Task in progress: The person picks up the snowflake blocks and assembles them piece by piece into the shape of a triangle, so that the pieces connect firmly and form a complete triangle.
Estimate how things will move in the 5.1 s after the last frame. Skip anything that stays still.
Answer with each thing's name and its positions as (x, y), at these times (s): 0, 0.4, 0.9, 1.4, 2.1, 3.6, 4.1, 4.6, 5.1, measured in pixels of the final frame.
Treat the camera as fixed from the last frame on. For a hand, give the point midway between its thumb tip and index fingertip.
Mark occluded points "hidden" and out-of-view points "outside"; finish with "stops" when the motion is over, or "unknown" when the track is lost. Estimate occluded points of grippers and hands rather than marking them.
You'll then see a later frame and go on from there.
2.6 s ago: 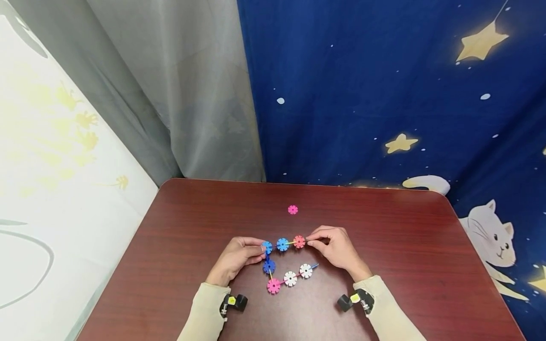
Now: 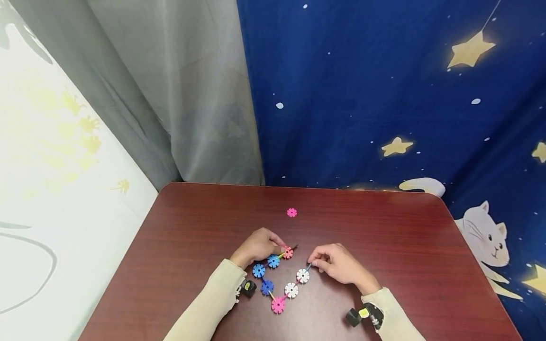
multicolored snowflake block chain: (274, 261) (267, 265) (270, 274) (271, 275) (271, 275) (269, 277) (270, 274) (269, 274) (270, 280)
pink snowflake block: (292, 212) (292, 212) (292, 212) (291, 212) (287, 232) (280, 243) (280, 240) (279, 239) (277, 244)
left hand: (280, 251) (271, 254) (269, 258) (271, 255) (271, 254) (271, 255) (270, 250) stops
right hand: (305, 264) (301, 262) (291, 248) (291, 214) (284, 230) (274, 241) (283, 235) (298, 264) (289, 265)

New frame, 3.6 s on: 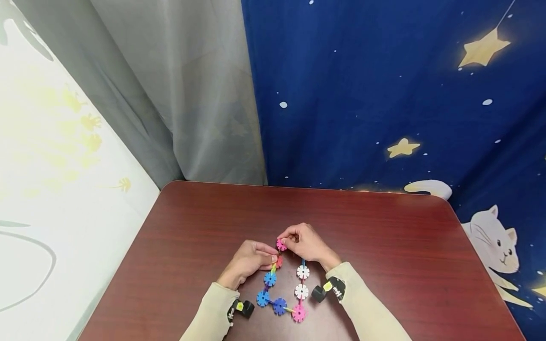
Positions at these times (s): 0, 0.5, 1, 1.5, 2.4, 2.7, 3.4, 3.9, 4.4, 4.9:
multicolored snowflake block chain: (270, 278) (271, 276) (271, 275) (271, 282) (272, 285) (273, 286) (274, 287) (277, 278) (286, 267) (288, 259)
pink snowflake block: (282, 244) (282, 242) (281, 240) (279, 246) (281, 248) (281, 248) (281, 249) (290, 243) (298, 233) (299, 229)
left hand: (273, 257) (272, 251) (271, 248) (273, 248) (273, 251) (273, 251) (275, 253) (282, 245) (287, 240) (288, 237)
right hand: (276, 242) (285, 236) (300, 267) (291, 267) (282, 264) (281, 264) (280, 263) (286, 255) (297, 245) (301, 241)

